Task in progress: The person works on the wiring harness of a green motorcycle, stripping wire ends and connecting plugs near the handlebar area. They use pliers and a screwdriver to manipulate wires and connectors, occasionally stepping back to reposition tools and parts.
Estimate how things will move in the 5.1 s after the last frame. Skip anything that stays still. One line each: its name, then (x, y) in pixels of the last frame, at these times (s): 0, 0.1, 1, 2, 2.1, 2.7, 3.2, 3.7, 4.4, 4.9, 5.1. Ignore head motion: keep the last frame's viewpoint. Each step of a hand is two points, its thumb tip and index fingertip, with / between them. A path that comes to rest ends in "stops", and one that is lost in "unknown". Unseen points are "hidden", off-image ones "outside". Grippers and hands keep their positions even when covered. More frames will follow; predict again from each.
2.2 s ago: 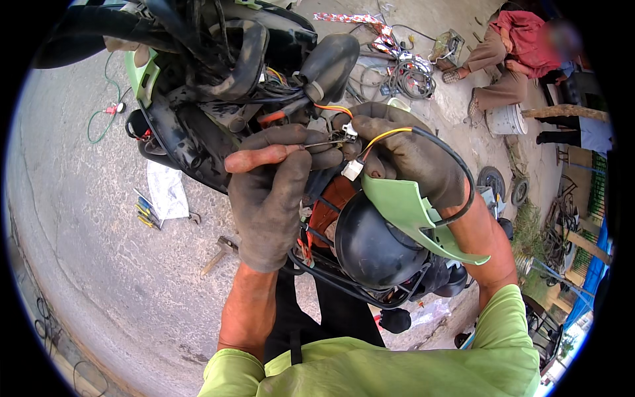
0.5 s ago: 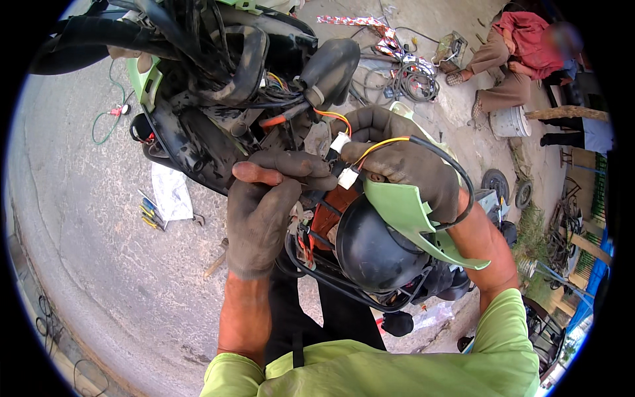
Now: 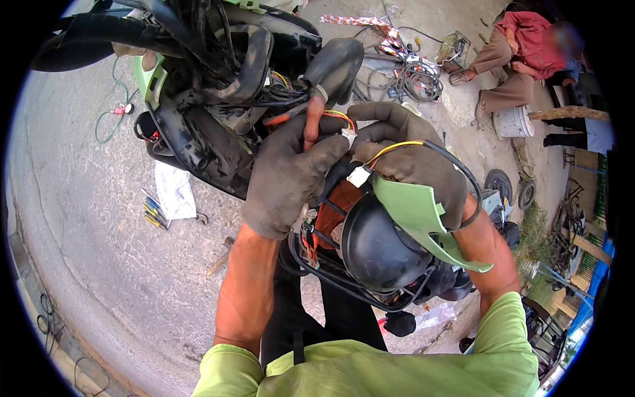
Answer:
orange-handled screwdriver: (312, 134) (319, 130) (300, 124) (307, 126) (309, 122) (308, 117) (302, 111) (298, 109) (297, 108) (299, 112) (297, 113)
light green plastic headlight cover: (413, 213) (414, 213) (416, 197) (411, 182) (408, 181) (401, 180) stops
white connector with yellow wire and black cable: (359, 176) (361, 177) (417, 141) (405, 100) (397, 108) (366, 111) (362, 113) (357, 110) (353, 105) (351, 113) (349, 112)
small white plug with orange wires: (348, 136) (351, 140) (342, 128) (347, 129) (349, 123) (348, 114) (340, 113) (334, 109) stops
left hand: (342, 142)/(344, 136) (339, 142)/(346, 138) (315, 118)/(341, 128) (325, 116)/(348, 130) (330, 114)/(351, 129) (332, 104)/(343, 129) (315, 100)/(335, 121) (308, 102)/(341, 97) (309, 100)/(341, 98) (313, 103)/(342, 105) (310, 102)/(341, 105)
right hand: (358, 150)/(354, 122) (361, 150)/(356, 119) (434, 111)/(378, 123) (455, 111)/(394, 80) (417, 99)/(387, 90) (373, 113)/(373, 109) (372, 113)/(371, 103) (368, 115)/(372, 102) (364, 113)/(370, 101) (362, 122)/(366, 107) (361, 115)/(365, 107)

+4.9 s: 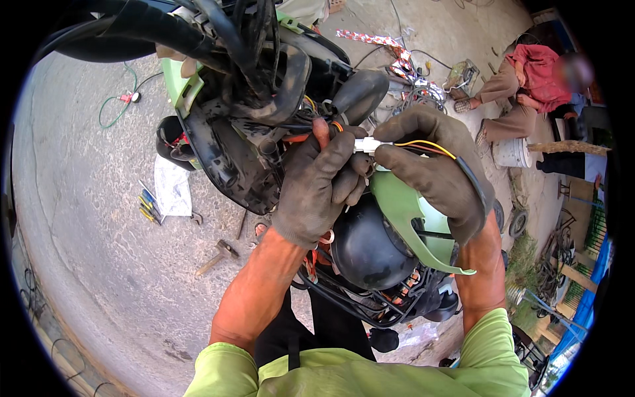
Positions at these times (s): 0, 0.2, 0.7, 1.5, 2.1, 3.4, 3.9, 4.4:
orange-handled screwdriver: (322, 137) (321, 138) (319, 137) (321, 143) (249, 233) (330, 212) (322, 206) (316, 206)
light green plastic headlight cover: (407, 208) (407, 208) (408, 211) (408, 212) (412, 204) (424, 175) stops
white connector with yellow wire and black cable: (371, 146) (370, 144) (365, 141) (358, 135) (377, 152) (359, 193) (351, 182) (343, 184)
small white plug with orange wires: (358, 145) (357, 144) (355, 140) (351, 134) (346, 175) stops
left hand: (338, 132)/(363, 136) (335, 130)/(362, 135) (336, 130)/(362, 131) (344, 130)/(362, 135) (277, 230)/(299, 205) (357, 216)/(350, 224) (347, 210)/(349, 219) (338, 212)/(341, 219)
right hand: (381, 157)/(385, 141) (381, 150)/(384, 140) (383, 148)/(381, 143) (369, 136)/(370, 136) (426, 155)/(405, 138) (385, 273)/(381, 252) (357, 246)/(364, 222) (370, 225)/(373, 216)

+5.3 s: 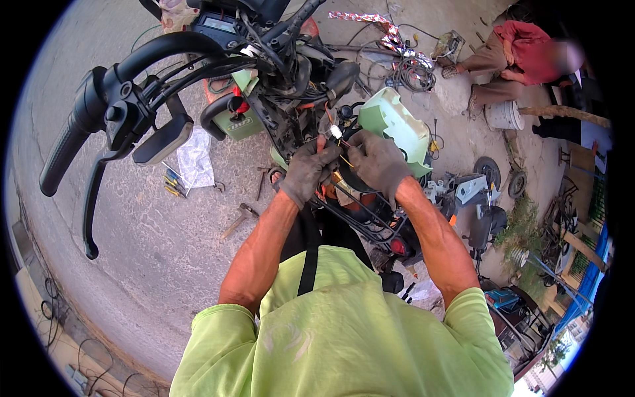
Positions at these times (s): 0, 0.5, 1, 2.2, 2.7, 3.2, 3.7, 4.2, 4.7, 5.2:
orange-handled screwdriver: (320, 146) (322, 146) (328, 141) (320, 148) (273, 180) (243, 252) (223, 255) (206, 220) (178, 208) hidden
left hand: (337, 150)/(335, 152) (338, 149)/(335, 154) (340, 145)/(340, 144) (334, 151)/(332, 151) (284, 180)/(289, 180) (246, 247)/(250, 249) (225, 248)/(231, 249) (206, 213)/(214, 214) (176, 197)/(185, 199) (153, 206)/(159, 208)
right hand: (352, 150)/(355, 148) (349, 151)/(354, 147) (348, 154)/(352, 149) (341, 151)/(344, 161) (340, 152)/(343, 158) (338, 151)/(340, 156) (337, 151)/(340, 155) (351, 142)/(364, 136) (356, 148)/(364, 139) (364, 154)/(372, 145)

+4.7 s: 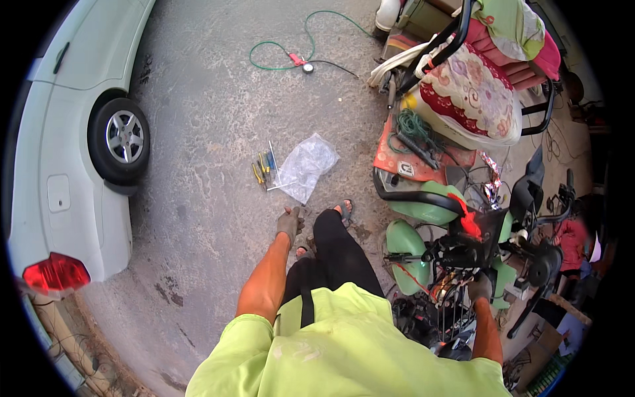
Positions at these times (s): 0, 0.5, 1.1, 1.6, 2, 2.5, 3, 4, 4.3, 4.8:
left hand: (298, 202)/(300, 208) (264, 187)/(263, 192) (228, 82)/(228, 88) (239, 10)/(239, 16) (228, 27)/(225, 34) outside outside outside outside outside
right hand: (472, 279)/(476, 275) (475, 286)/(479, 283) (414, 182)/(414, 185) (380, 119)/(377, 124) (394, 52)/(389, 59) outside/(379, 1) outside outside outside outside

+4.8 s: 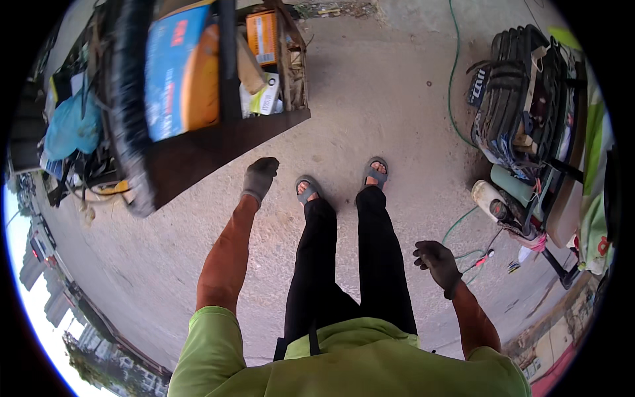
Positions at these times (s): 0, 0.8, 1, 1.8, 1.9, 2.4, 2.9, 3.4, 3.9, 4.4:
roll of black electrical tape: hidden hidden hidden (472, 344) (481, 350) (502, 343) (526, 332) (540, 314) (562, 310) (572, 296)
left hand: (275, 162)/(277, 160) (264, 124)/(264, 126) (281, 179)/(282, 177) (482, 341)/(478, 333) (490, 349)/(485, 345) (505, 363)/(503, 357) (525, 342)/(520, 338) (540, 337)/(540, 334) (563, 305)/(564, 299) (565, 297)/(565, 293)
right hand: (427, 254)/(422, 247) (418, 302)/(414, 303) (419, 289)/(414, 289) (475, 347)/(473, 337) (483, 353)/(483, 344) (501, 347)/(501, 342) (527, 335)/(525, 330) (541, 316)/(537, 313) (562, 313)/(560, 308) (573, 298)/(571, 295)

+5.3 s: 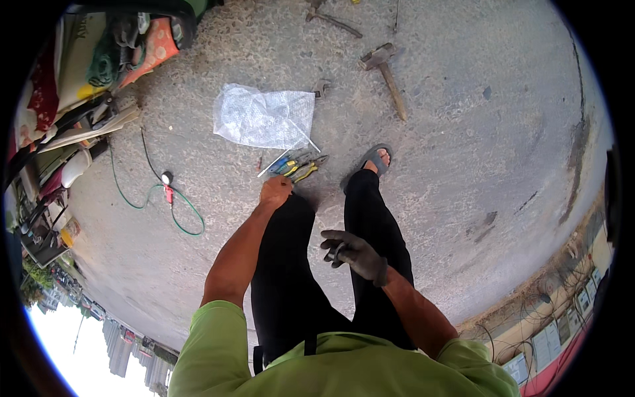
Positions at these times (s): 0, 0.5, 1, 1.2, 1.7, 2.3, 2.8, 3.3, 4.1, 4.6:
roll of black electrical tape: (337, 252) (326, 260) (335, 255) (341, 252) (530, 209) hidden hidden hidden hidden hidden
yellow and black pliers: (306, 170) (305, 167) (311, 163) (311, 192) hidden hidden hidden hidden hidden hidden
left hand: (286, 182)/(285, 181) (310, 180)/(307, 175) (311, 173)/(305, 176) (310, 206)/(305, 207) unknown
right hand: (336, 257)/(324, 239) (325, 265)/(313, 252) (334, 250)/(320, 249) (340, 242)/(328, 241) (549, 178)/(524, 183) unknown

